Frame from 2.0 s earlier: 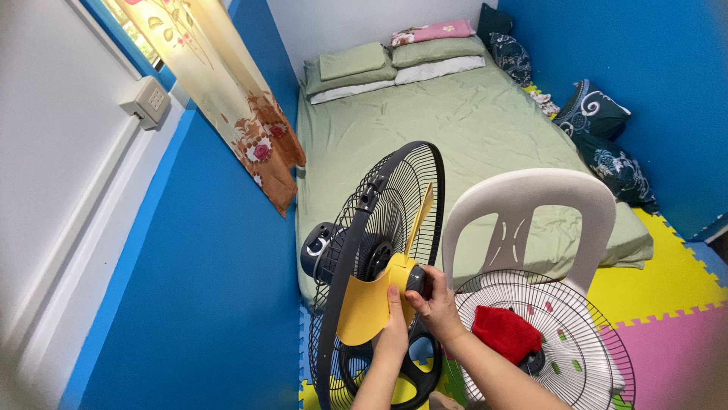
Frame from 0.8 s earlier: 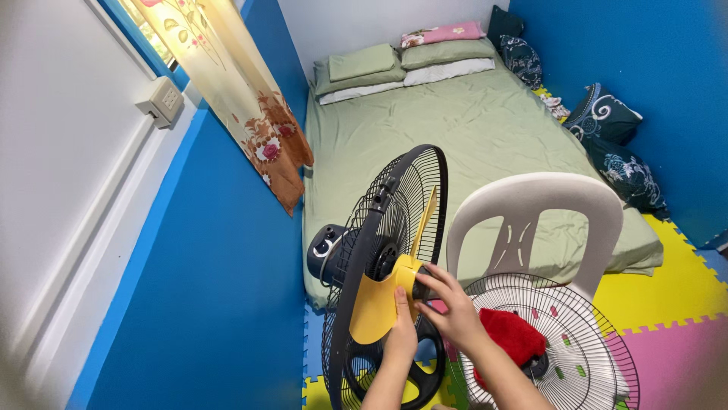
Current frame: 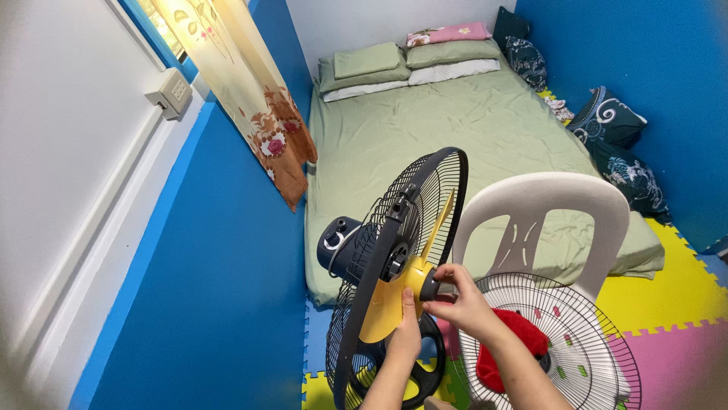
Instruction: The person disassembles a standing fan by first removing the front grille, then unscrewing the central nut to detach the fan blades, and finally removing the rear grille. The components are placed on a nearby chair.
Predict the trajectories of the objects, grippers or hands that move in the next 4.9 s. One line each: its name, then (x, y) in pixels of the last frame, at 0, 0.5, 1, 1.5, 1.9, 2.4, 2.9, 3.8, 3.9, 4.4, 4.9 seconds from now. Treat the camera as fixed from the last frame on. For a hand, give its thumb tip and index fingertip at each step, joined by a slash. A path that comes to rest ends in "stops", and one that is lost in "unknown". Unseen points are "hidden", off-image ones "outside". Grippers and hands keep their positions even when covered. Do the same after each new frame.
yellow fan blade: (413, 280) (411, 281) (411, 281) (413, 279) (413, 280) (413, 275) (411, 269) (403, 265) stops
dark grey blade nut: (431, 285) (428, 287) (427, 287) (430, 287) (429, 292) (427, 285) (424, 280) (417, 278) (421, 276) (413, 277) (427, 278)
black standing fan with rear grille: (387, 257) (385, 259) (384, 258) (389, 252) (389, 252) (390, 246) (388, 244) (382, 243) (384, 242) (378, 241) (385, 243)
left hand: (408, 291)/(410, 284) (406, 292)/(405, 284) (406, 293)/(402, 280) (406, 288)/(410, 288) (406, 288)/(408, 287) (404, 283)/(404, 282) (401, 276)/(405, 279) (393, 275)/(394, 278) stops
right hand: (428, 300)/(437, 273) (432, 295)/(438, 273) (431, 288)/(435, 276) (431, 285)/(438, 288) (424, 311)/(433, 279) (435, 288)/(440, 272) (421, 285)/(430, 275) (425, 275)/(425, 277) (429, 275)/(434, 259) (430, 266)/(425, 288) (424, 296)/(424, 270)

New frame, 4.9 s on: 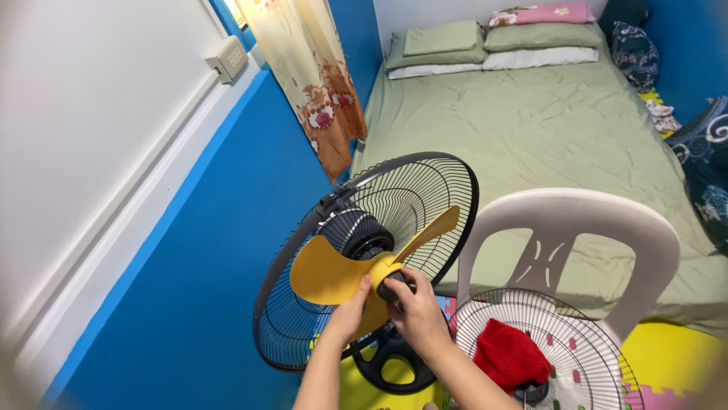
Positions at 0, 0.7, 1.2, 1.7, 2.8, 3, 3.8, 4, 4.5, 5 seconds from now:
yellow fan blade: (383, 270) (384, 270) (382, 268) (353, 273) (325, 295) (324, 296) (336, 293) stops
dark grey blade nut: (394, 286) (394, 287) (393, 285) (358, 293) (326, 318) (321, 319) (345, 314) (351, 315) (347, 316) (353, 312)
black standing fan with rear grille: (366, 241) (365, 243) (364, 241) (337, 247) (310, 263) (310, 264) (321, 267) stops
left hand: (365, 277)/(375, 280) (365, 281)/(374, 281) (364, 278)/(375, 279) (329, 283)/(337, 278) (302, 301)/(312, 299) (304, 299)/(314, 298) (316, 296)/(318, 299) (320, 298)/(321, 301) stops
right hand: (388, 304)/(389, 278) (394, 315)/(386, 286) (387, 290)/(409, 285) (370, 313)/(377, 287) (328, 327)/(348, 313) (324, 350)/(327, 316) (333, 327)/(359, 303) (341, 316)/(364, 316) (355, 339)/(338, 317) (373, 301)/(360, 330)

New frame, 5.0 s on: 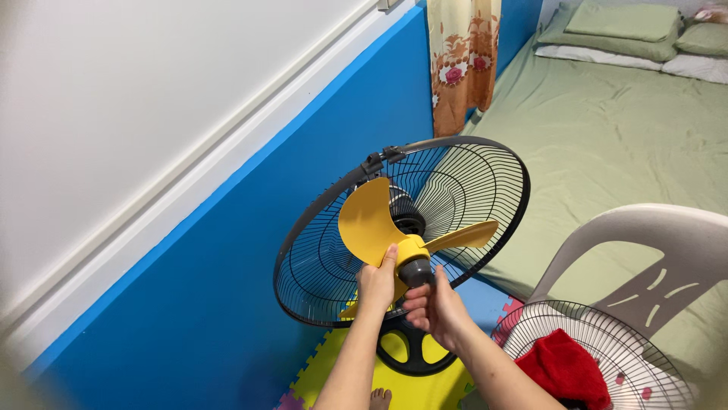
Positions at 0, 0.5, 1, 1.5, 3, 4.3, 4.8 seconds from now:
right hand: (440, 269)/(416, 290) (406, 291)/(415, 259) (429, 277)/(431, 273) (402, 289)/(404, 267) (418, 274)/(429, 262) (404, 298)/(397, 277) (426, 262)/(405, 274)

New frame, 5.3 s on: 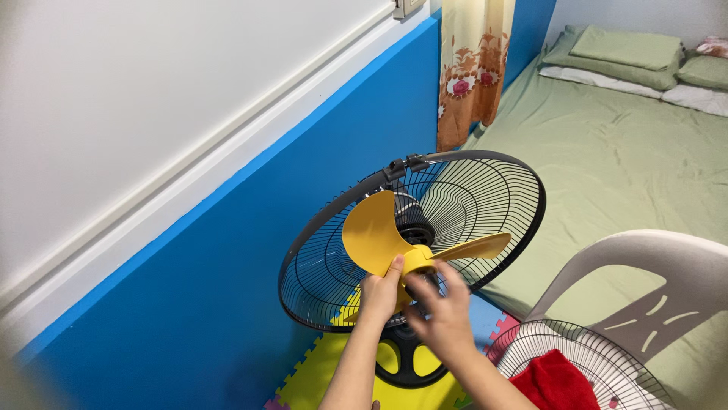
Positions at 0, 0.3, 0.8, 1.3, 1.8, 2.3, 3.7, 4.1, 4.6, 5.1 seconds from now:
yellow fan blade: (415, 259) (415, 259) (415, 262) (415, 259) (414, 264) (405, 277) (420, 268) (418, 269) (418, 274) (424, 280)
dark grey blade nut: (421, 282) (417, 286) (420, 287) (419, 284) (453, 318) outside hidden hidden outside outside
left hand: (399, 257)/(397, 262) (398, 258)/(395, 260) (398, 258)/(396, 264) (399, 258)/(396, 261) (397, 257)/(394, 263) (384, 271)/(377, 271) (400, 263)/(401, 264) (397, 263)/(400, 266) (399, 266)/(401, 270) (406, 271)/(405, 273)
right hand: (409, 309)/(417, 279) (410, 300)/(416, 274) (447, 282)/(430, 282) (408, 297)/(412, 277) (459, 299)/(445, 309) (567, 409)/(559, 408) (422, 290)/(429, 258) (421, 288)/(425, 261) (421, 294)/(425, 270) (424, 289)/(426, 276)

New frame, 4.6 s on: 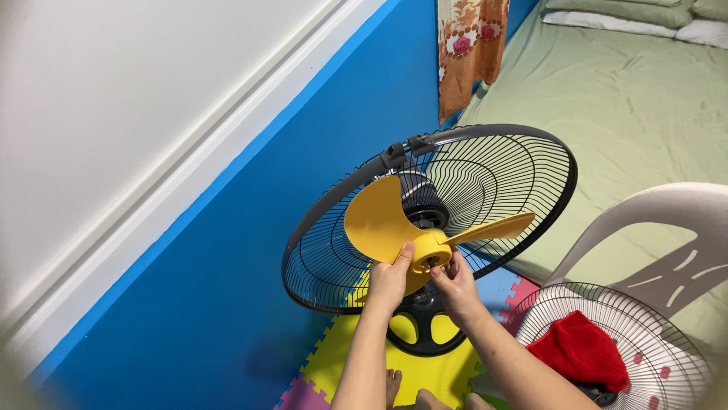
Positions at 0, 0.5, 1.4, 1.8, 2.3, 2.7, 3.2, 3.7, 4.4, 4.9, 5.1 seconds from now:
yellow fan blade: (429, 249) (435, 254) (429, 263) (428, 268) (429, 264) (425, 271) (428, 277) (422, 266) (414, 273) (428, 281) (432, 269)
black standing fan with rear grille: (422, 212) (422, 210) (416, 218) (413, 224) (417, 221) (411, 225) (413, 229) (408, 217) (404, 223) (419, 228) (408, 216)
left hand: (409, 243)/(411, 245) (416, 248)/(415, 249) (411, 258)/(411, 260) (401, 269)/(406, 256) (413, 261)/(409, 265) (395, 275)/(404, 259) (404, 273)/(407, 258) (390, 269)/(410, 252) (384, 277)/(403, 257) (414, 275)/(417, 263) (420, 279)/(423, 274)
right hand: (433, 269)/(435, 243) (435, 264)/(437, 250) (439, 278)/(434, 256) (447, 279)/(446, 253) (432, 282)/(431, 255) (445, 284)/(438, 245) (436, 294)/(431, 258) (440, 279)/(431, 239) (432, 288)/(430, 261) (437, 303)/(441, 266) (430, 305)/(431, 268)

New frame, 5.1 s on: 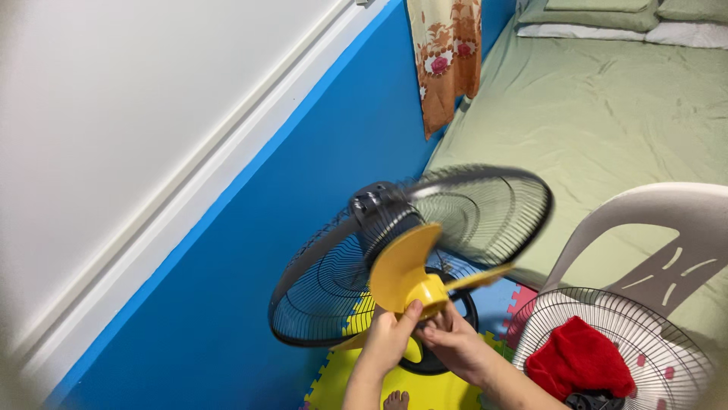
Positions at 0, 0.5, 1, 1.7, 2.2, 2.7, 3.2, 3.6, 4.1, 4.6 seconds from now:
yellow fan blade: (425, 293) (429, 290) (424, 299) outside outside outside outside (605, 407) outside outside
black standing fan with rear grille: (396, 241) (404, 236) (401, 247) (409, 255) (390, 263) stops
left hand: (414, 306)/(417, 299) (397, 318)/(402, 299) (395, 276)/(409, 277) (421, 280)/(428, 290) (383, 328)/(412, 342) (431, 368)/(442, 377) unknown
right hand: (426, 331)/(425, 291) (402, 312)/(463, 270) (406, 319)/(452, 289) outside outside outside outside outside (473, 337)/(481, 319) (424, 291)/(432, 273)

